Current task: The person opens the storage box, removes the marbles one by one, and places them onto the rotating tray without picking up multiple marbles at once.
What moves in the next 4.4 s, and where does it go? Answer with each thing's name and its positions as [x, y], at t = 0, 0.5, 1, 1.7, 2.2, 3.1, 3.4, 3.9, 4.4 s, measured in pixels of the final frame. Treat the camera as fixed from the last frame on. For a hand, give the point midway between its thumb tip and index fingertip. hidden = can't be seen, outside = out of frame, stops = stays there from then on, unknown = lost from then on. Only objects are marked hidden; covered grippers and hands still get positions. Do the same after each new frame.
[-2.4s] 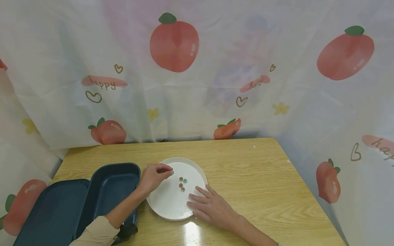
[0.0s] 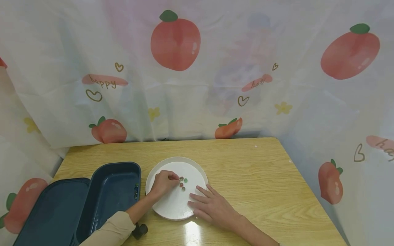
yellow-green glass marble: hidden hidden hidden hidden hidden hidden hidden [137, 170] [156, 167]
left hand: [186, 180] [186, 178] [178, 169] [148, 170] [146, 175] [145, 182] [144, 180] [146, 170] [163, 167]

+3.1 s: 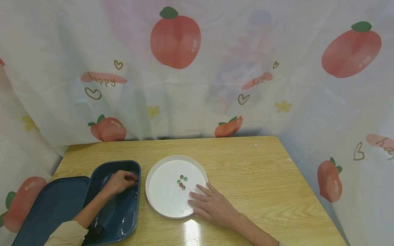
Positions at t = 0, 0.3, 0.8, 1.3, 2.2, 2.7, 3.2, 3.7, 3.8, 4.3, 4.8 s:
yellow-green glass marble: hidden hidden [137, 169] [156, 166] [176, 171] [179, 176] [179, 177] [179, 178] stops
left hand: [145, 181] [144, 179] [146, 168] [163, 165] [184, 171] [187, 175] [185, 175] [186, 175] [186, 175] [186, 175] [185, 172]

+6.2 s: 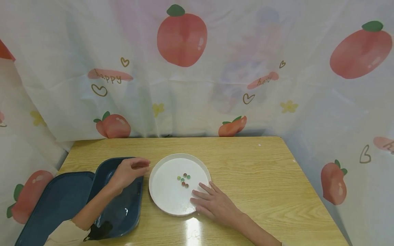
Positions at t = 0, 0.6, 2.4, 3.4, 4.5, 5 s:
blue glass marble: hidden hidden [139, 183] [143, 164] [179, 164] [183, 168]
left hand: [158, 165] [147, 170] [147, 183] [150, 164] [186, 164] [190, 168]

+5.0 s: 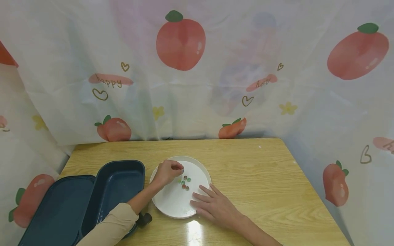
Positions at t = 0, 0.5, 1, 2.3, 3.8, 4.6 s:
left hand: [190, 170] [189, 171] [188, 173] [186, 163] [148, 179] [148, 188]

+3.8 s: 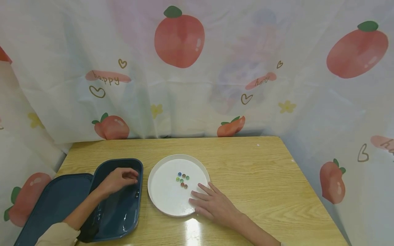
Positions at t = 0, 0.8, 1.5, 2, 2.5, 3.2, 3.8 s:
amber glass marble: hidden hidden hidden [138, 190] [136, 183] [148, 166] [172, 162]
left hand: [146, 178] [146, 186] [146, 190] [146, 190] [144, 182] [155, 166] [180, 163]

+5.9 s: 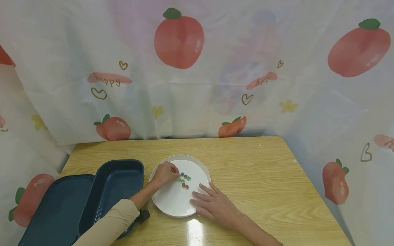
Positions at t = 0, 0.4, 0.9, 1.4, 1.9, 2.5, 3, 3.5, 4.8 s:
dark glass marble: [138, 198] [138, 198] [138, 198] [138, 198] [138, 198] [138, 198] [138, 198] [137, 196] [140, 176]
left hand: [186, 174] [186, 174] [184, 164] [169, 163] [149, 176] [146, 188] [146, 195] [145, 196] [149, 174]

